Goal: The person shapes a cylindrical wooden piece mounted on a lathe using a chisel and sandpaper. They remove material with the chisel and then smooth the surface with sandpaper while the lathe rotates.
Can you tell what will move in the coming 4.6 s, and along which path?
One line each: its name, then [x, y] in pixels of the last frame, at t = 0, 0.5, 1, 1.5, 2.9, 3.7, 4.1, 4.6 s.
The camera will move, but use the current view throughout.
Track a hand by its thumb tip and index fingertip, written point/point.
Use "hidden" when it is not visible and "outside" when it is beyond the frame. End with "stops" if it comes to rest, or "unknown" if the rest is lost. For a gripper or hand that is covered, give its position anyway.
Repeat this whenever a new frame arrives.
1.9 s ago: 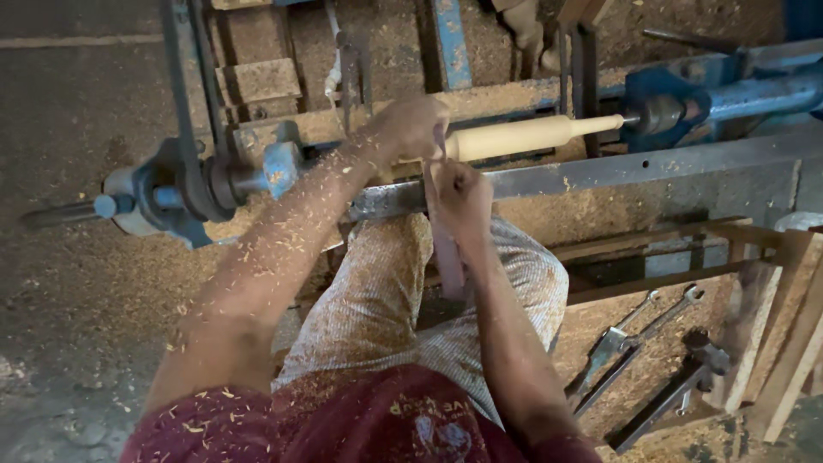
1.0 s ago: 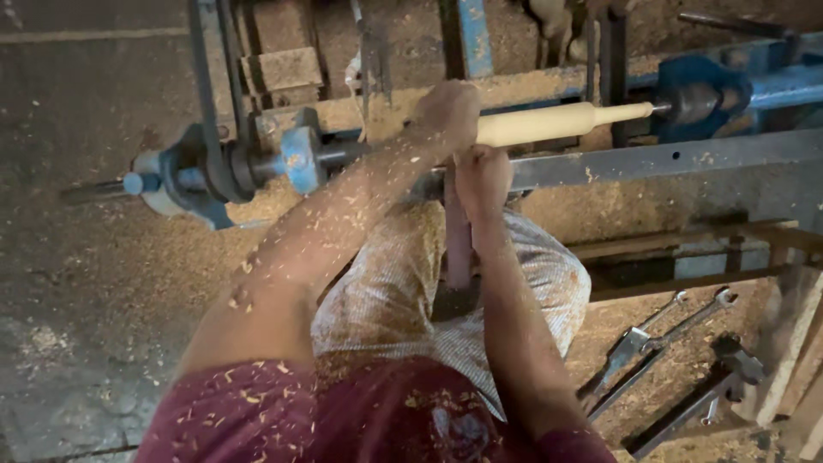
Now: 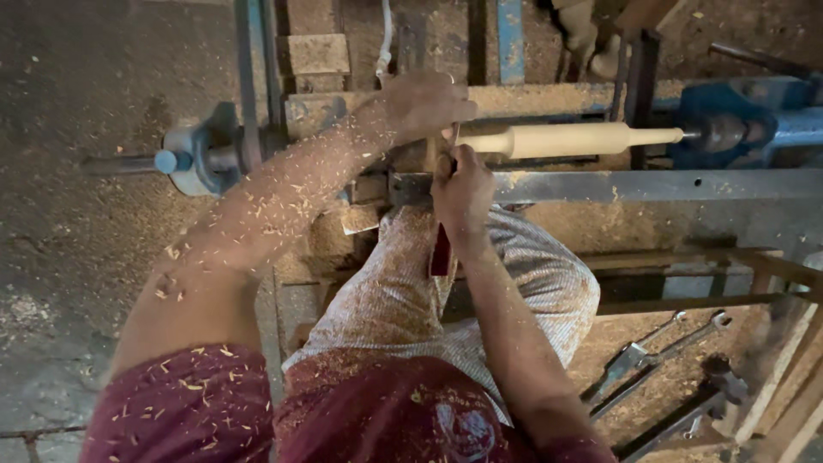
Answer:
left hand: [456, 122]/[463, 115] [463, 121]/[453, 121] [463, 136]/[454, 136] [438, 137]/[430, 141] [429, 136]/[416, 150] [479, 114]/[460, 125] [449, 133]/[452, 126] [454, 127]/[458, 122]
right hand: [446, 154]/[451, 154] [448, 156]/[452, 162] [459, 174]/[458, 151] [423, 202]/[443, 161] [430, 184]/[448, 150] [455, 147]/[453, 131] [448, 153]/[457, 153] [451, 150]/[456, 156]

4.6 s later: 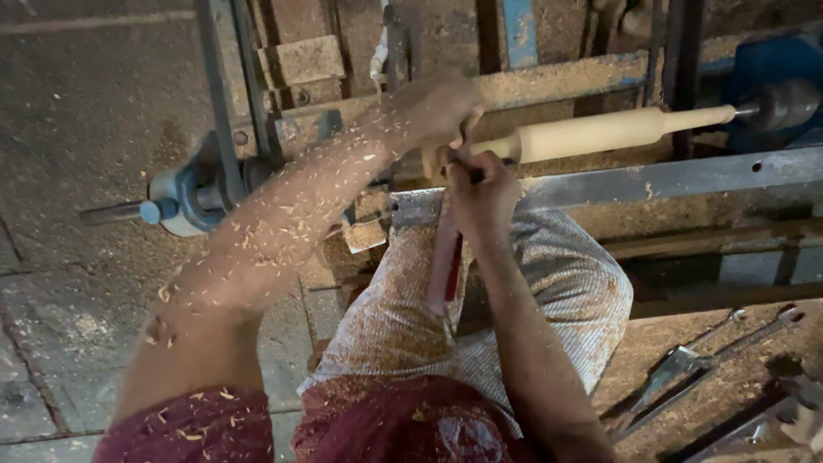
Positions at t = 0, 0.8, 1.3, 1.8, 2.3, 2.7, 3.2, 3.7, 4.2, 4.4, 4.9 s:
wide reddish-brown flat file: [451, 219] [458, 218] [456, 216] [468, 219] [452, 216] [453, 208] [478, 202] [452, 211] stops
left hand: [461, 135]/[464, 130] [425, 149]/[416, 149] [428, 150]/[418, 153] [464, 145]/[462, 152] [463, 145]/[457, 138] [451, 122]/[453, 127] [458, 117]/[448, 115] [456, 124]/[454, 119] [455, 128]/[448, 123] [452, 129]/[446, 124] [456, 116]/[450, 122]
right hand: [458, 164]/[464, 168] [434, 210]/[447, 169] [434, 206]/[447, 167] [460, 188]/[460, 165] [463, 169]/[463, 157] [453, 168]/[454, 164] [467, 155]/[468, 153] [453, 165]/[461, 167] stops

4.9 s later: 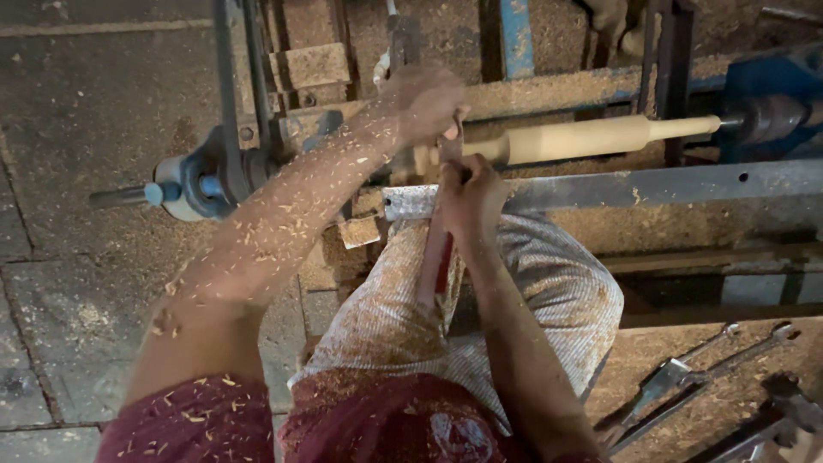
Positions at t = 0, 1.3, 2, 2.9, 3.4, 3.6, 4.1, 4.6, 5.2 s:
wide reddish-brown flat file: [441, 216] [547, 210] [511, 248] [514, 246] [588, 256] [638, 276] [678, 285] [668, 293] [658, 294]
left hand: [450, 118]/[443, 124] [361, 247]/[368, 251] [317, 237]/[367, 243] [312, 231]/[355, 226] [323, 231]/[356, 229] [321, 232]/[355, 229] [316, 234]/[341, 242] [313, 235]/[343, 239] [440, 117]/[429, 131]
right hand: [448, 163]/[455, 164] [544, 200]/[535, 196] [510, 238]/[507, 237] [512, 240]/[517, 237] [592, 253]/[593, 248] [637, 271]/[641, 269] [675, 288]/[680, 280] [668, 295]/[677, 288] [657, 288]/[663, 285]

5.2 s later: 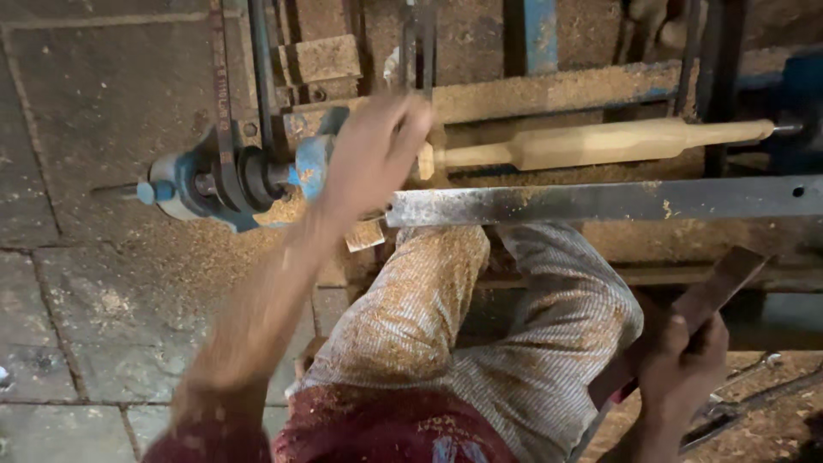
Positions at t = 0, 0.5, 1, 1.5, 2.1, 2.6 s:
wide reddish-brown flat file: [678, 327] [678, 326] [711, 363] [672, 447] stops
thin gray metal chisel: hidden hidden hidden [582, 378] [575, 332] [568, 283]
left hand: [433, 124]/[424, 137] [647, 155]/[602, 131] [636, 236]/[623, 165] [554, 244]/[556, 187] [535, 365]/[538, 337] [556, 376]/[558, 375]
right hand: [677, 320]/[688, 315] [681, 313]/[675, 310] [711, 351]/[706, 360] [664, 433]/[674, 430] [604, 419]/[626, 409] [522, 368]/[529, 344]

